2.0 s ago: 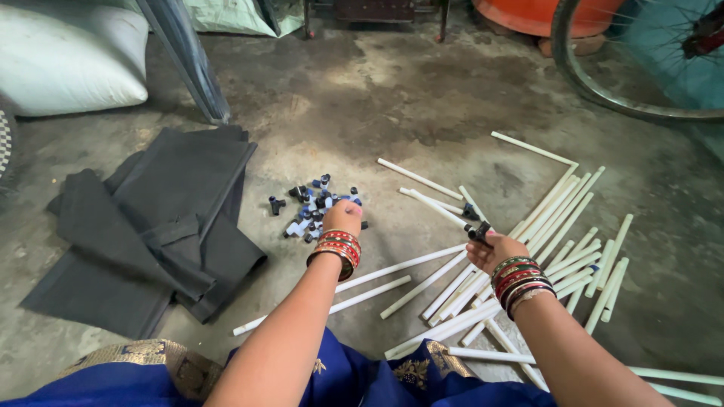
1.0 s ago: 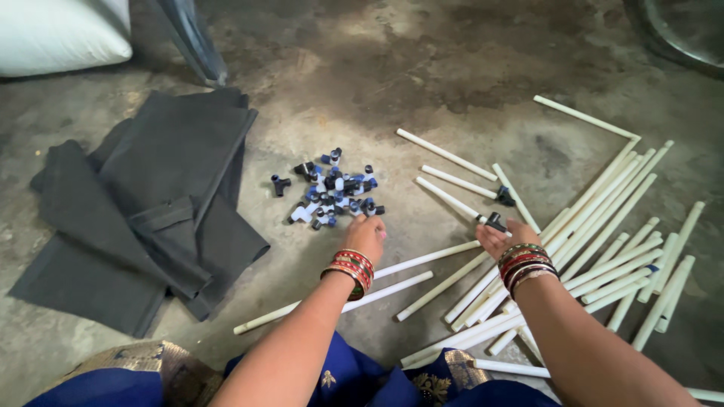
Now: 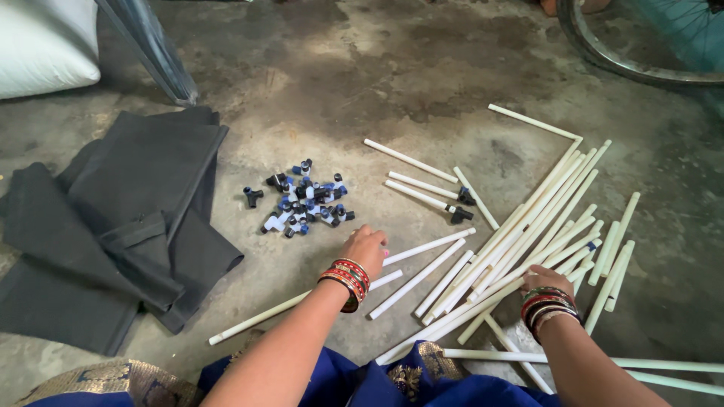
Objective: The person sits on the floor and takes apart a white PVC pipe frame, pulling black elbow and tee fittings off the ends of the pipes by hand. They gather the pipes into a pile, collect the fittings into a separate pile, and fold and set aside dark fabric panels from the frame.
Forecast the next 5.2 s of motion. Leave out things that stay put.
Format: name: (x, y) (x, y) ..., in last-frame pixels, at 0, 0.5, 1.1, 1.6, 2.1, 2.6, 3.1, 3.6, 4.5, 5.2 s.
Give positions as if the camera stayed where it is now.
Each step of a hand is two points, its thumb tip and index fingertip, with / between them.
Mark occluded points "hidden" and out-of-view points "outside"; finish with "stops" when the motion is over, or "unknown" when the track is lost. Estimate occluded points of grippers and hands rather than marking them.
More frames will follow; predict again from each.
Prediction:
short white PVC pipe: (443, 284) (443, 284) (440, 285) (425, 247) (299, 215) (266, 203) (272, 188) (415, 163) (453, 199) (453, 206)
black tee fitting: (252, 196) (252, 196) (252, 196) (252, 196) (252, 196) (305, 188) (369, 178) (450, 166) (520, 180) (518, 186)
left hand: (385, 252)/(385, 245) (384, 253)/(384, 245) (383, 253)/(382, 246) (414, 254)/(406, 242) (302, 228)/(299, 223) (261, 211)/(267, 193) (270, 195)/(275, 188) (431, 181)/(439, 171) (463, 202)/(472, 186) (463, 209)/(471, 195)
right hand: (527, 274)/(530, 268) (524, 279)/(527, 272) (438, 283)/(457, 243) (440, 232)/(438, 230) (388, 234)/(387, 214) (363, 229)/(362, 215) (383, 217)/(382, 209) (453, 177)/(456, 164) (526, 179)/(520, 171) (527, 186)/(522, 169)

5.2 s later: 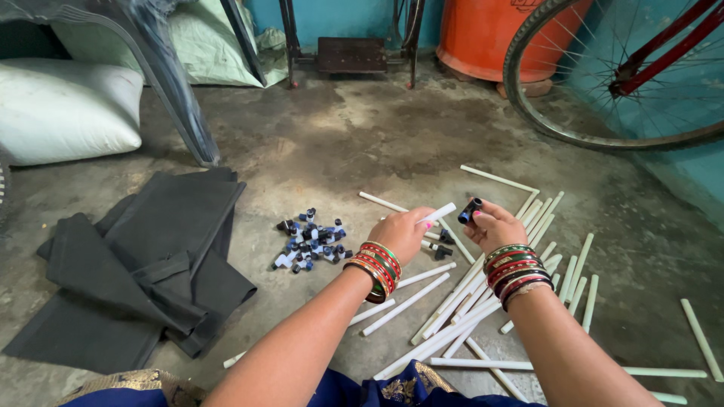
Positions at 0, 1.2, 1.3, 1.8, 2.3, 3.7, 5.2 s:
short white PVC pipe: (421, 222) (421, 227) (421, 228) (394, 225) (408, 227) (407, 226) (397, 219)
black tee fitting: (471, 211) (464, 210) (463, 211) (447, 217) (452, 212) (448, 209) (450, 217)
left hand: (428, 222)/(434, 213) (432, 226)/(438, 222) (431, 228)/(436, 224) (425, 228)/(425, 226) (426, 224)/(420, 230) (429, 222)/(428, 230) (432, 225)/(422, 224)
right hand: (479, 213)/(475, 201) (474, 205)/(467, 210) (471, 205)/(465, 211) (457, 211)/(453, 224) (463, 207)/(457, 215) stops

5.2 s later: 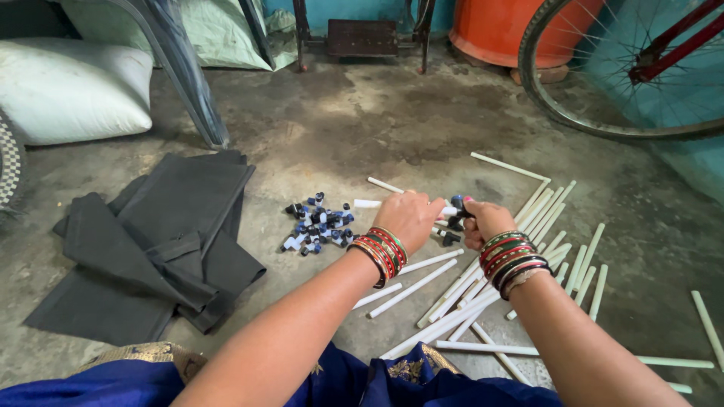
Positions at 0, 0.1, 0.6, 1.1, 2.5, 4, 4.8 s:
short white PVC pipe: (405, 207) (404, 210) (395, 212) (393, 216) (390, 217) (401, 220) (401, 220)
black tee fitting: (459, 206) (458, 199) (453, 212) (451, 214) (445, 227) (435, 236) (435, 236)
left hand: (441, 213)/(431, 212) (443, 212)/(428, 212) (440, 217)/(433, 216) (433, 218)/(428, 216) (422, 226)/(424, 226) (376, 248)/(376, 242) (400, 274)/(403, 266)
right hand: (467, 196)/(467, 208) (469, 191)/(466, 202) (461, 200)/(461, 214) (457, 205)/(451, 204) (453, 225)/(452, 235) (436, 257)/(434, 255) (464, 273)/(457, 266)

